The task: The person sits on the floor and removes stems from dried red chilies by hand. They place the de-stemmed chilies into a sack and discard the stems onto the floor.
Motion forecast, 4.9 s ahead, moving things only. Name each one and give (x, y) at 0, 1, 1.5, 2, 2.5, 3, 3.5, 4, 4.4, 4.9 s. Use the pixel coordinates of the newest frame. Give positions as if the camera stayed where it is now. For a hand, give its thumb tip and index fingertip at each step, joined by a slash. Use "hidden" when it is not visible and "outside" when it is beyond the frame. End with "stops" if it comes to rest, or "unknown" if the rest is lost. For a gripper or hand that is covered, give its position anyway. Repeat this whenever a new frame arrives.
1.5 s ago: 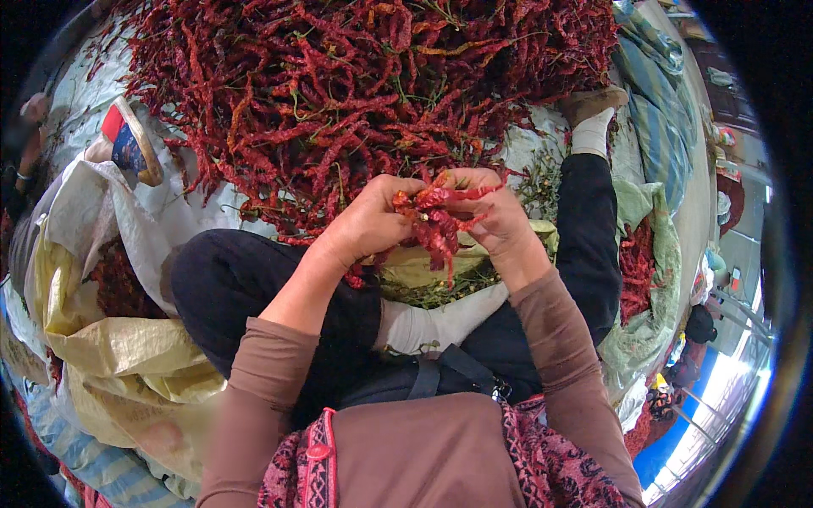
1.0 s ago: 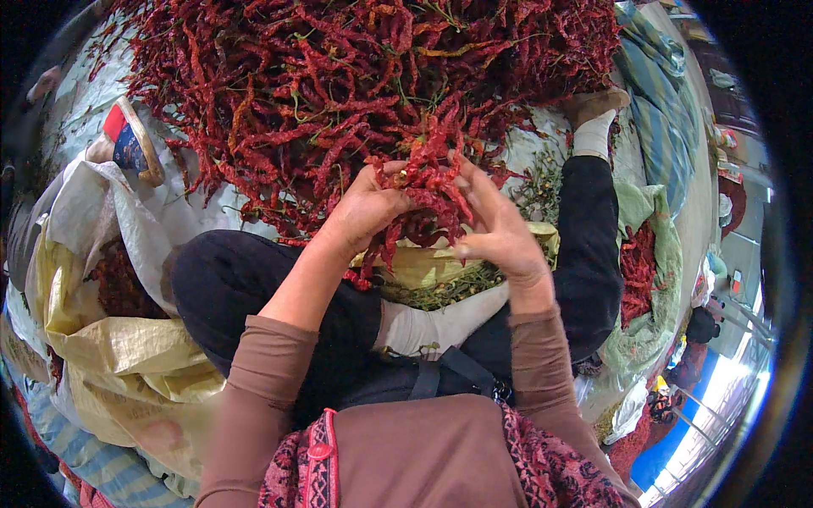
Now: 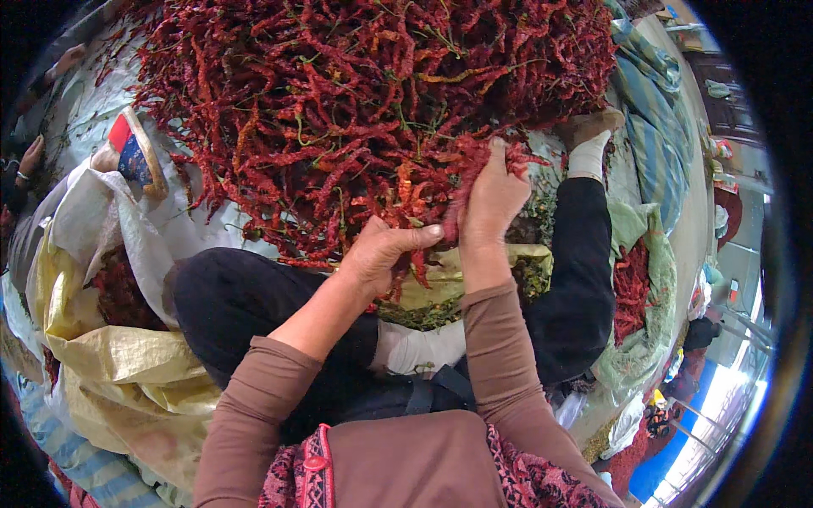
bunch of dried red chilies: (426, 210) (397, 208) (395, 219) (403, 217) (414, 217) (421, 222) (431, 242) (435, 240) (447, 243) (387, 210)
left hand: (442, 232)/(440, 208) (427, 227)/(430, 192) (427, 232)/(430, 201) (426, 230)/(430, 209) (416, 241)/(417, 222) (422, 249)/(419, 211) (413, 253)/(418, 221) (416, 255)/(423, 214) (421, 255)/(440, 205) (406, 218)/(409, 180)
right hand: (500, 139)/(492, 143) (430, 187)/(428, 187) (476, 191)/(477, 185) (438, 228)/(436, 216) (456, 196)/(450, 177) (437, 219)/(434, 215) (434, 239)/(433, 235) (450, 254)/(445, 256) (461, 214)/(454, 223) (444, 201)/(435, 188)

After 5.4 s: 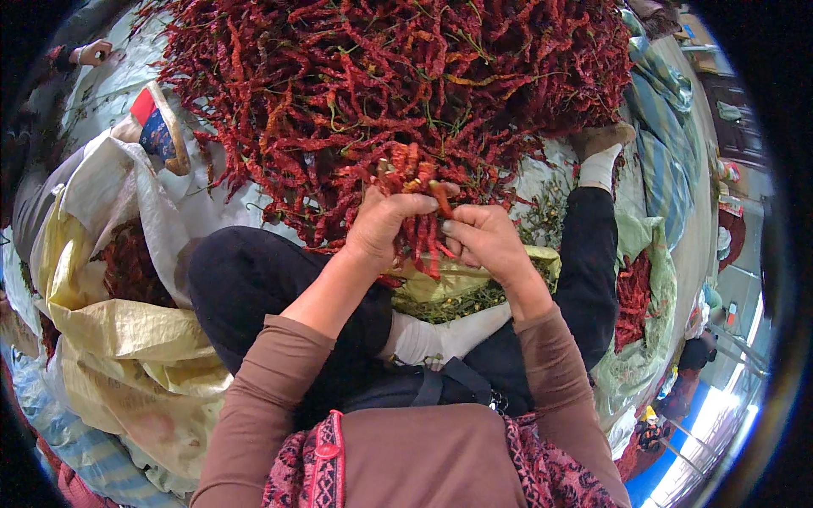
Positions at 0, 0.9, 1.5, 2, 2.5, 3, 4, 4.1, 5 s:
bunch of dried red chilies: (414, 197) (414, 175) (404, 179) (391, 169) (401, 173) (400, 170) (383, 162) (382, 163) (406, 175)
left hand: (434, 203)/(445, 186) (426, 179)/(421, 162) (424, 179)/(438, 174) (417, 164)/(412, 159) (427, 182)/(418, 160) (434, 182)/(424, 166) (406, 164)/(409, 154) (404, 163)/(408, 155) (418, 162)/(424, 162)
right hand: (447, 228)/(450, 239) (424, 194)/(427, 181) (433, 191)/(407, 201) (424, 195)/(429, 190) (433, 198)/(435, 200) (446, 203)/(441, 197) (419, 197)/(416, 199) (423, 197)/(418, 200) (447, 230)/(433, 210)

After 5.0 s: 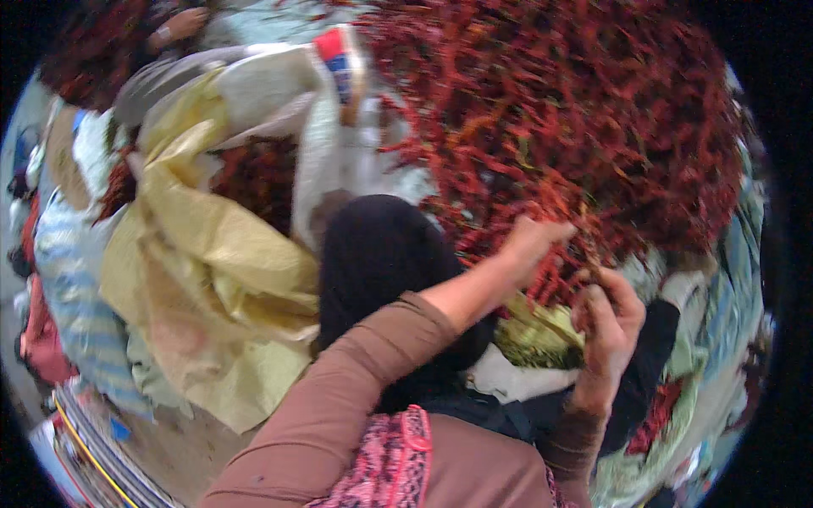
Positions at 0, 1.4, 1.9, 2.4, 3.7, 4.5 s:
bunch of dried red chilies: (554, 229) (557, 263) (558, 270) (586, 270) hidden hidden
left hand: (569, 222)/(571, 224) (561, 255)/(571, 240) (573, 234)/(578, 227) (555, 196)/(569, 215) (528, 238)/(533, 225) (482, 280)/(483, 275)
right hand: (589, 289)/(585, 270) (599, 234)/(593, 244) (559, 262)/(561, 251) (586, 277)/(582, 254) (606, 424)/(611, 413) (671, 410)/(667, 411)

